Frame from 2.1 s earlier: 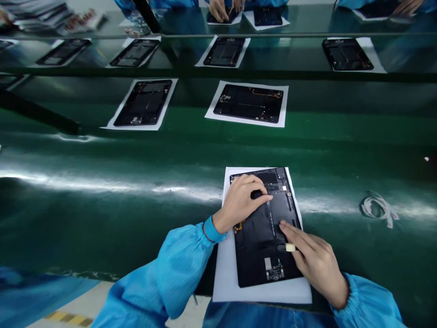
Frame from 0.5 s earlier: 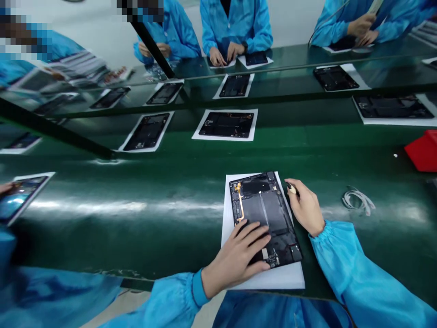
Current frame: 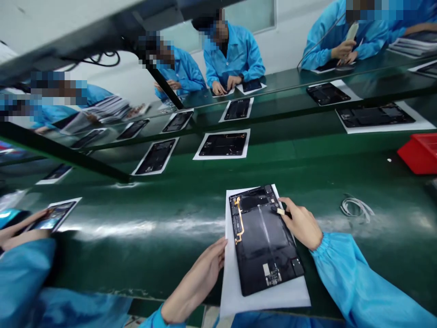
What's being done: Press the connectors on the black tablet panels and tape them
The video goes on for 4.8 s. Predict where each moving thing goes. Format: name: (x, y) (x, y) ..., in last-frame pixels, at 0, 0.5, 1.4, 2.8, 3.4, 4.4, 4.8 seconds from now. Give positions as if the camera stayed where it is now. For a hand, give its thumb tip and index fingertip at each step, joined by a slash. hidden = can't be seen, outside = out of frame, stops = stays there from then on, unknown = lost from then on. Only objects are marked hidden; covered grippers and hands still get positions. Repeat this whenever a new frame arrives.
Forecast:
black tablet panel on white sheet: (265, 239) (262, 166) (204, 146) stops
black tablet panel on white sheet: (223, 144) (223, 144) (212, 146) (264, 240) stops
black tweezers with cream band: (282, 212) (294, 198) (283, 206) (295, 200) (297, 204) stops
left hand: (228, 243)/(237, 236) (246, 168)/(242, 162) (194, 151)/(190, 153) (271, 287)/(279, 290) (275, 206)/(276, 199) (268, 207)/(270, 209) (267, 208)/(269, 209)
right hand: (285, 213)/(278, 200) (294, 198)/(288, 189) (289, 208)/(278, 200) (288, 198)/(285, 202) (282, 205)/(281, 207) (284, 203)/(283, 204) (282, 203)/(282, 203)

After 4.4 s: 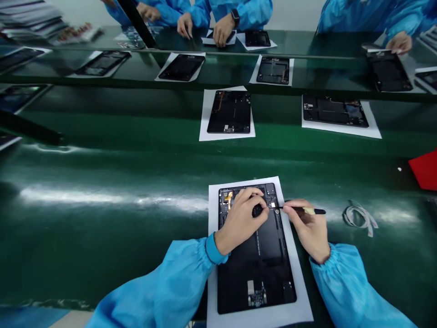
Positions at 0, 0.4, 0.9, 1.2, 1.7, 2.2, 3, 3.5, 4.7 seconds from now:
black tweezers with cream band: (305, 210) (304, 209) (298, 209) (298, 210) (304, 208) (316, 207) (301, 211) (301, 201) (306, 207)
left hand: (265, 208)/(267, 211) (263, 209)/(266, 211) (264, 209)/(266, 211) (263, 209)/(266, 210) (264, 209)/(267, 200) (258, 207)/(261, 201) (263, 222)/(270, 212) stops
right hand: (286, 207)/(284, 207) (285, 206)/(283, 206) (279, 209)/(278, 207) (280, 208)/(278, 208) (285, 207)/(285, 206) (302, 200)/(298, 199) (289, 208)/(285, 207) (290, 203)/(286, 203) (293, 207)/(290, 207)

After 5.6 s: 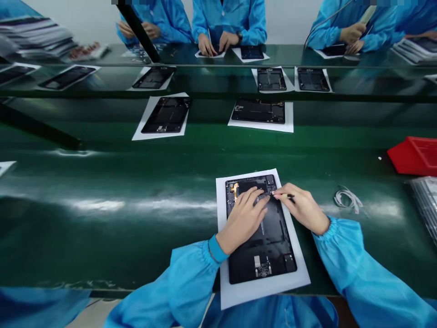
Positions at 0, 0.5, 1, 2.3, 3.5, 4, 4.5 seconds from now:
black tweezers with cream band: (285, 196) (265, 197) (266, 204) (265, 247) hidden (309, 231) (365, 218)
long black flex cable: (263, 228) (263, 228) (267, 226) (256, 233) (285, 314) (270, 296) (256, 279)
white backing strip: hidden hidden hidden hidden hidden (284, 246) (345, 199)
left hand: (265, 210)/(271, 198) (247, 206)/(249, 200) (254, 251)/(260, 244) (232, 257)/(241, 266) (284, 318)/(300, 299) unknown
right hand: (277, 196)/(274, 196) (266, 197)/(261, 195) (267, 207)/(264, 208) (263, 252)/(250, 241) unknown

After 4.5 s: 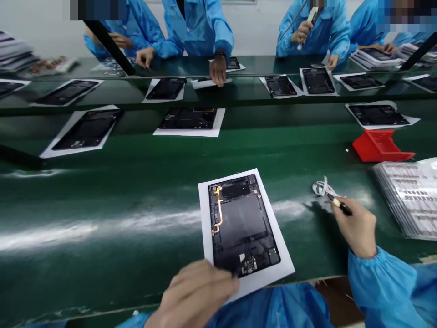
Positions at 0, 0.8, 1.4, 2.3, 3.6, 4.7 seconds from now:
black tablet panel on white sheet: (242, 226) (242, 226) (242, 226) (237, 218) (221, 99) (221, 99)
black tablet panel on white sheet: (188, 118) (188, 118) (188, 118) (188, 118) (145, 105) (136, 115)
black tweezers with cream band: (337, 203) (264, 242) (264, 241) (262, 205) (271, 186) (266, 190)
long black flex cable: (237, 271) (244, 217) (244, 217) (243, 216) hidden hidden
white backing strip: (321, 189) (332, 202) stops
left hand: (229, 294)/(242, 289) (243, 198)/(243, 199) (244, 198)/(243, 199) (186, 272)/(195, 250) (190, 128)/(183, 121) (157, 133)/(156, 123)
right hand: (335, 201)/(333, 197) (269, 238)/(256, 228) (269, 236)/(255, 227) (261, 201)/(249, 195) (272, 188)/(264, 180) (267, 191)/(259, 183)

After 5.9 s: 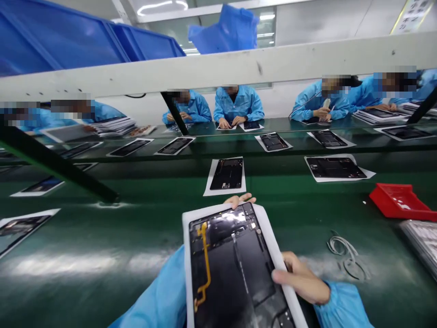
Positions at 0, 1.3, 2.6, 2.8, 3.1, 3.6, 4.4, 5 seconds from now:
black tablet panel on white sheet: (236, 278) (257, 291) stops
black tweezers with cream band: hidden (296, 255) (298, 253) (298, 253) (297, 252) (293, 247) (295, 245) (304, 242)
long black flex cable: (242, 273) (257, 280) stops
left hand: (228, 206)/(241, 213) (267, 249)/(267, 251) (265, 251)/(265, 253) (264, 251)/(265, 253) (265, 250)/(265, 253) (264, 250)/(265, 253) (265, 249)/(265, 246) (251, 250)/(254, 246)
right hand: (272, 267)/(267, 272) (282, 253)/(280, 256) (282, 251)/(282, 252) (281, 251)/(281, 252) (281, 251)/(282, 252) (276, 248)/(278, 249) (278, 247)/(281, 249) (291, 240)/(291, 243)

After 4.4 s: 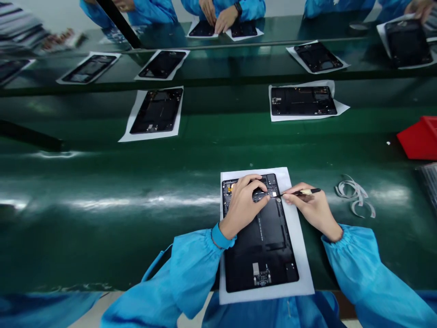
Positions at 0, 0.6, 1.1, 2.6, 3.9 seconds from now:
black tweezers with cream band: (304, 192) (315, 189) (318, 220) (293, 311) (300, 327)
long black flex cable: (260, 228) (260, 228) (266, 237) (271, 291) (280, 297)
left hand: (266, 196)/(266, 193) (251, 199)/(254, 195) (255, 205)/(256, 205) (265, 299)/(280, 290) (267, 299)/(284, 288)
right hand: (284, 195)/(285, 196) (300, 188)/(298, 190) (306, 211)/(293, 213) (293, 295)/(277, 276) (306, 313)/(282, 280)

